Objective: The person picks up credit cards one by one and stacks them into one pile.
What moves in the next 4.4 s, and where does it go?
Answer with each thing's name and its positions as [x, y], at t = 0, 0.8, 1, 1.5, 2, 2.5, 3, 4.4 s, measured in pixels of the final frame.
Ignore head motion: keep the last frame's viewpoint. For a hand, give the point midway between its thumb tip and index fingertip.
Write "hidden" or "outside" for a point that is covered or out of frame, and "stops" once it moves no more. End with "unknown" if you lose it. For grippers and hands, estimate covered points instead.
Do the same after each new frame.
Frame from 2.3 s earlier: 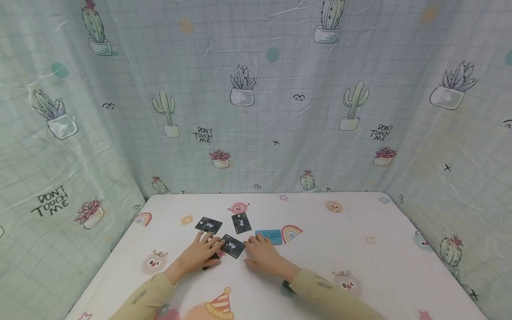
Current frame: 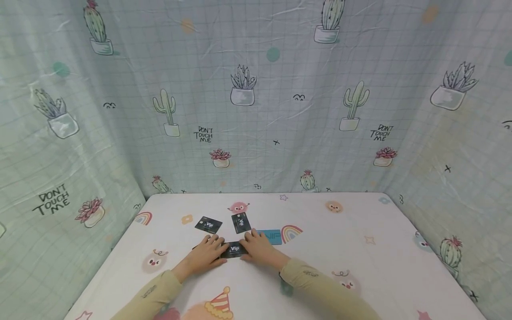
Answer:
black VIP card: [234, 250] [235, 249] [235, 249] [235, 249] [234, 248] [234, 248] [235, 249] [248, 255]
left hand: [226, 253] [227, 252] [227, 252] [228, 251] [228, 250] [227, 250] [228, 250] [239, 257]
right hand: [238, 251] [239, 249] [238, 248] [238, 247] [237, 248] [237, 249] [237, 250] [251, 256]

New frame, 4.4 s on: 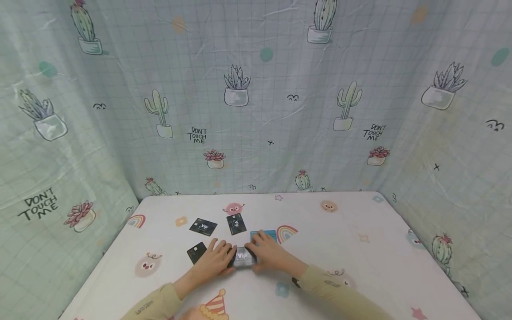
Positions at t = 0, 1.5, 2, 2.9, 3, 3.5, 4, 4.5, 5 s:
black VIP card: [243, 257] [262, 256] [266, 253] [266, 246] [267, 245] [265, 240] stops
left hand: [234, 259] [252, 259] [255, 255] [256, 248] [257, 246] [254, 242] stops
right hand: [247, 258] [266, 257] [271, 253] [271, 246] [272, 245] [271, 241] stops

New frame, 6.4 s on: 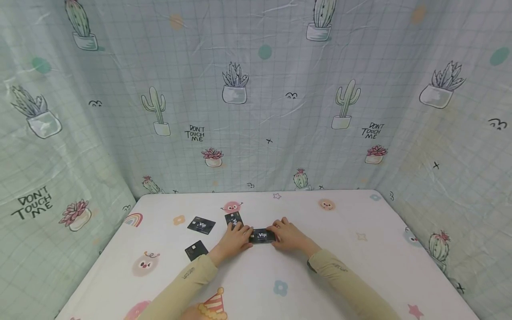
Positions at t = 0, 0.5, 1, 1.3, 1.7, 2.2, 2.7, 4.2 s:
left hand: [252, 238] [249, 237] [244, 235] [241, 233] [236, 233] [225, 227] [219, 225] [223, 227]
right hand: [268, 237] [269, 237] [266, 235] [262, 236] [257, 236] [247, 236] [239, 236] [230, 237]

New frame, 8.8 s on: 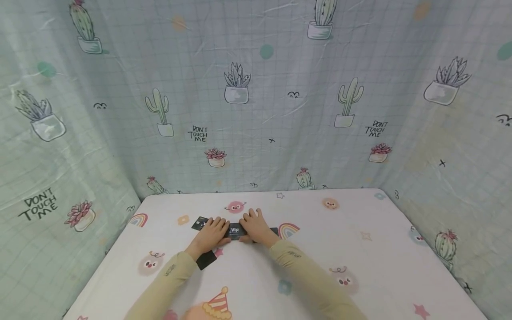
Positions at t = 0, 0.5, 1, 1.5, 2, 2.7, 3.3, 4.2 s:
black VIP card: [234, 231] [234, 232] [235, 234] [240, 237] [246, 239] [253, 239] [261, 238] [268, 234]
left hand: [228, 232] [226, 234] [227, 237] [231, 240] [235, 241] [243, 242] [252, 241] [257, 237]
right hand: [238, 232] [237, 232] [239, 235] [242, 238] [249, 239] [257, 240] [267, 240] [276, 236]

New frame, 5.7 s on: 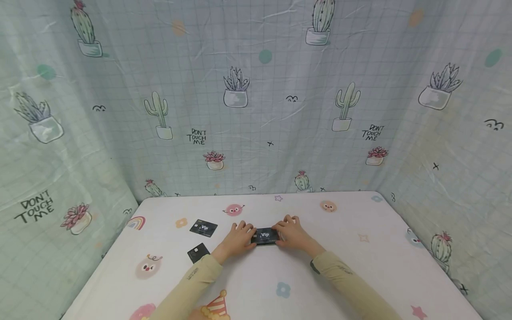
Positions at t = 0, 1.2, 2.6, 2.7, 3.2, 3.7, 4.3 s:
left hand: [255, 238] [254, 240] [255, 239] [255, 239] [254, 239] [249, 240] [247, 247]

